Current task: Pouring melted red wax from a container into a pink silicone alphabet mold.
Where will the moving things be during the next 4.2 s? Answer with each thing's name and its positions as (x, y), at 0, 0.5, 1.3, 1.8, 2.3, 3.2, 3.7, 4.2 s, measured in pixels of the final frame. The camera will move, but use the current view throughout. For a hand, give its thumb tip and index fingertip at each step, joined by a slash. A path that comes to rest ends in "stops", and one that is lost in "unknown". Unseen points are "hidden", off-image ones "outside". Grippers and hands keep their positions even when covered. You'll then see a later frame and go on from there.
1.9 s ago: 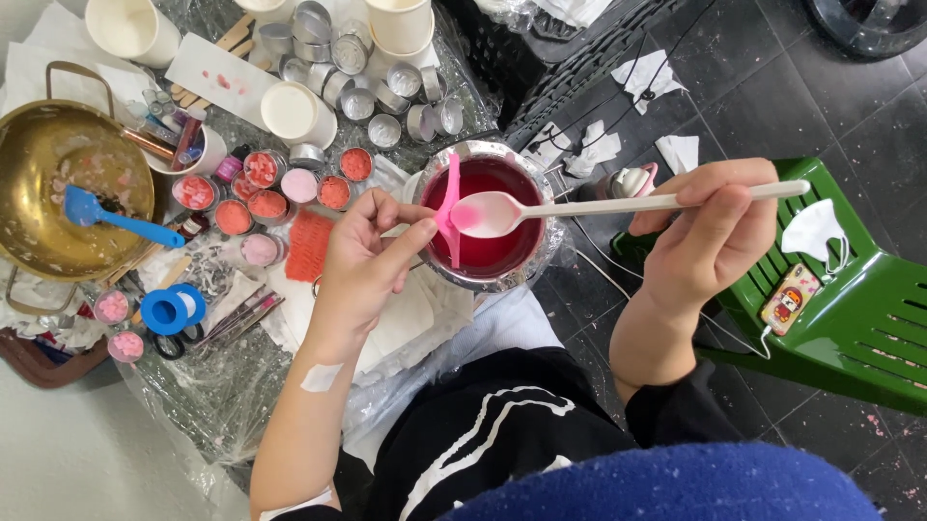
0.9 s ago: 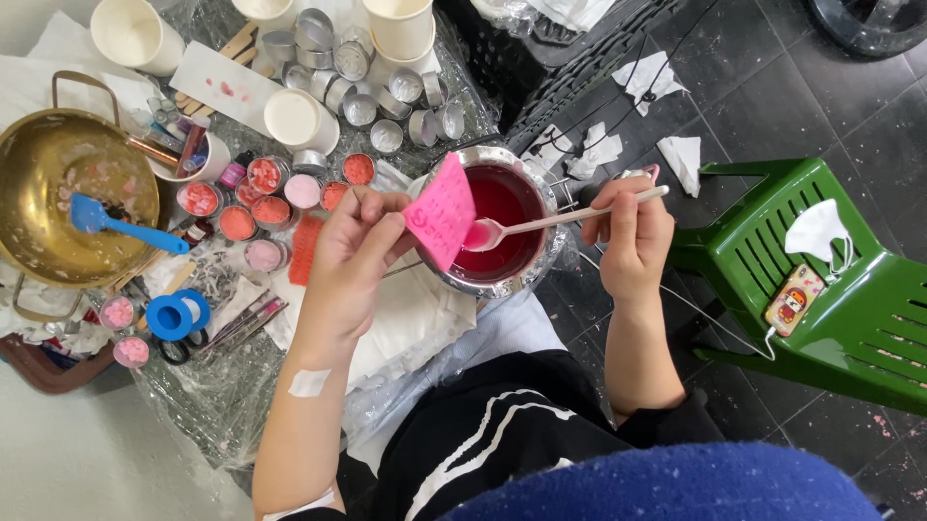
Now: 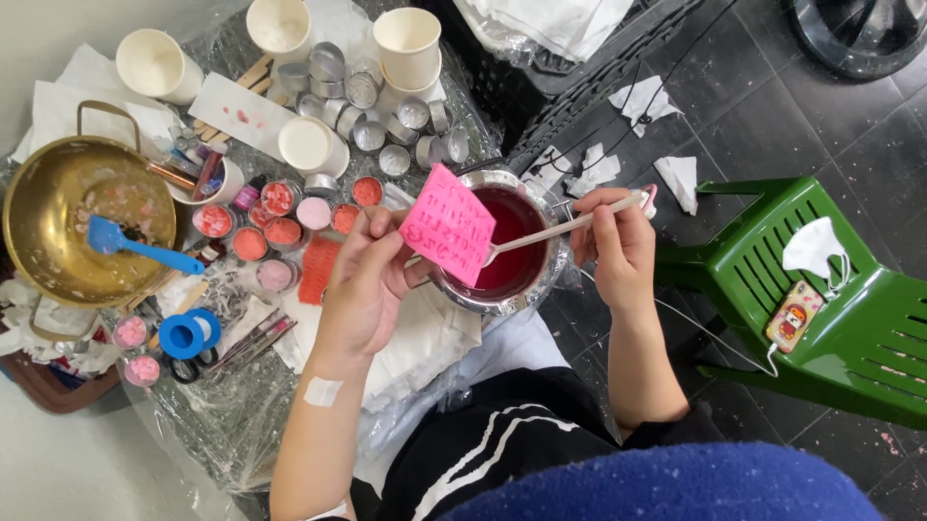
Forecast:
left hand: (394, 234)/(383, 233) (398, 245)/(386, 239) (390, 247)/(379, 244) (390, 250)/(378, 246) (392, 251)/(381, 246) (381, 248)/(371, 246) (405, 259)/(393, 263) (412, 266)/(397, 271)
right hand: (603, 209)/(584, 206) (604, 209)/(588, 206) (620, 208)/(634, 182) (629, 209)/(662, 190) (578, 257)/(585, 239) (543, 259)/(553, 249) (522, 276)/(549, 272) (530, 273)/(545, 258)

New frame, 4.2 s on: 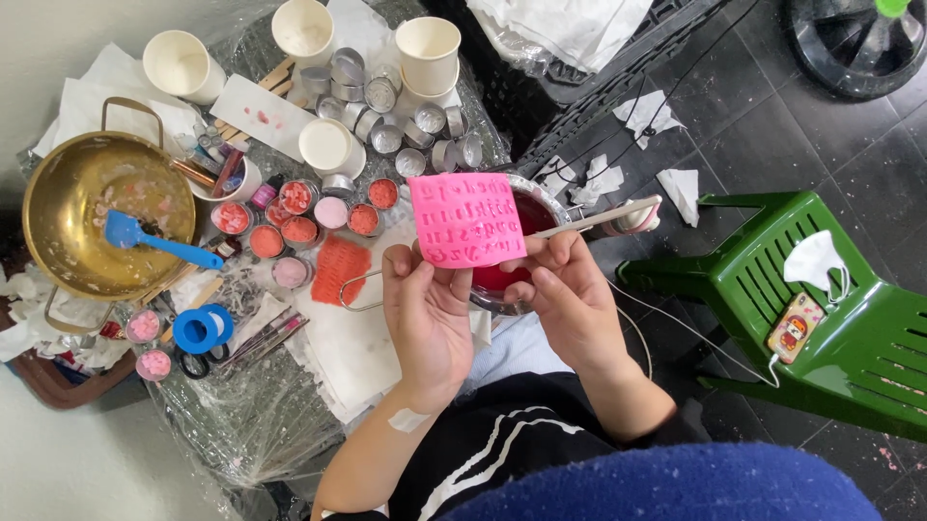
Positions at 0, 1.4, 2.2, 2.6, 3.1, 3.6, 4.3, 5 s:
pink silicone alphabet mold: (466, 220) (483, 231) (494, 233) (495, 237) (503, 241) (509, 243) (489, 258) (486, 261)
left hand: (425, 263)/(409, 267) (445, 291)/(422, 262) (440, 260)/(461, 247) (438, 265)/(456, 262) (436, 268)/(453, 269) (438, 270)/(455, 273) (433, 280)/(453, 255) (429, 275)/(447, 261)
right hand: (540, 272)/(555, 259) (552, 247)/(527, 239) (566, 240)/(557, 253) (565, 236)/(529, 221) (574, 241)/(541, 226) (580, 241)/(548, 224) (562, 254)/(543, 253) (565, 263)/(529, 252)

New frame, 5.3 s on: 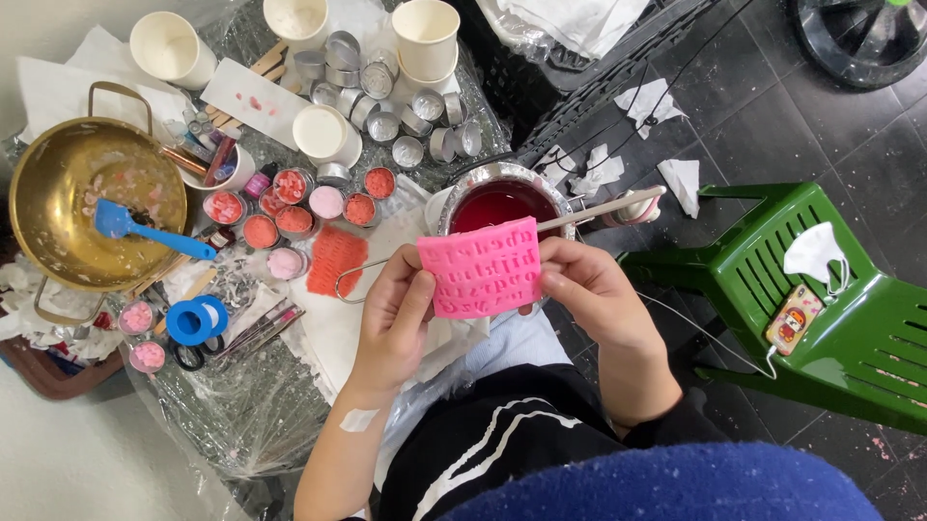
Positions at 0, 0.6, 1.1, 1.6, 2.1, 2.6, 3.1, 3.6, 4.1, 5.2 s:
pink silicone alphabet mold: (482, 269) (494, 269) (489, 275) (484, 279) (481, 281) (470, 275) (464, 272) (467, 271) (454, 249) (456, 244)
left hand: (425, 275)/(441, 267) (424, 275)/(443, 253) (420, 275)/(444, 251) (426, 281)/(447, 267) (422, 281)/(440, 270) (410, 275)/(429, 259) (406, 273)/(426, 258) (409, 270)/(427, 257) (396, 258)/(411, 240) (399, 255)/(415, 251)
right hand: (545, 276)/(524, 270) (565, 262)/(557, 268) (560, 269)/(551, 273) (548, 276)/(523, 263) (573, 257)/(533, 259) (553, 274)/(527, 268) (539, 278)/(531, 275) (532, 273)/(526, 272) (535, 261)/(540, 250) (524, 270)/(554, 260)

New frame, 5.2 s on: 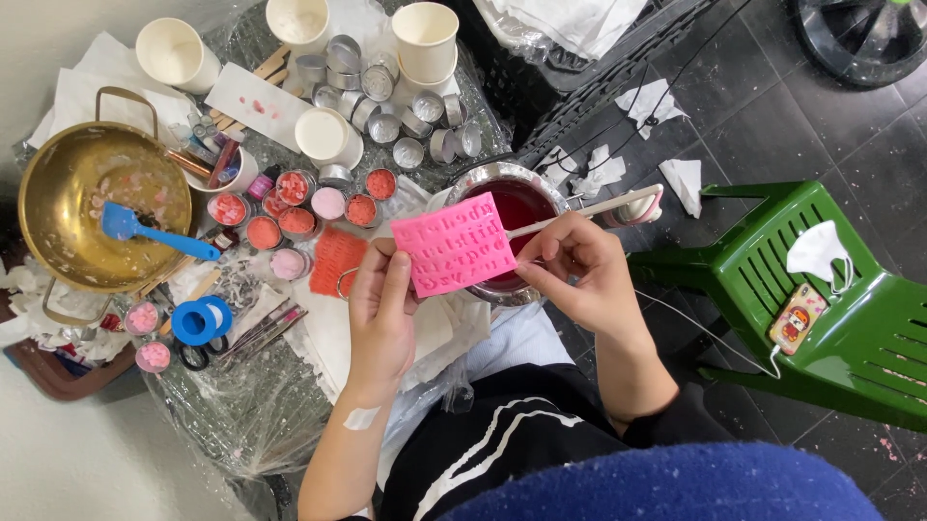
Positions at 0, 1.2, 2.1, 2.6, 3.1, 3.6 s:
pink silicone alphabet mold: (455, 245) (435, 244) (445, 252) (330, 287) (248, 377) (267, 364)
left hand: (398, 256)/(414, 252) (382, 253)/(396, 247) (390, 261)/(405, 238) (272, 313)/(282, 268) (201, 416)/(210, 379) (227, 399)/(235, 365)
right hand: (523, 271)/(552, 260) (519, 244)/(514, 230) (521, 234)/(505, 218) (515, 238)/(509, 220) (367, 296)/(354, 286) (330, 254)/(329, 241)

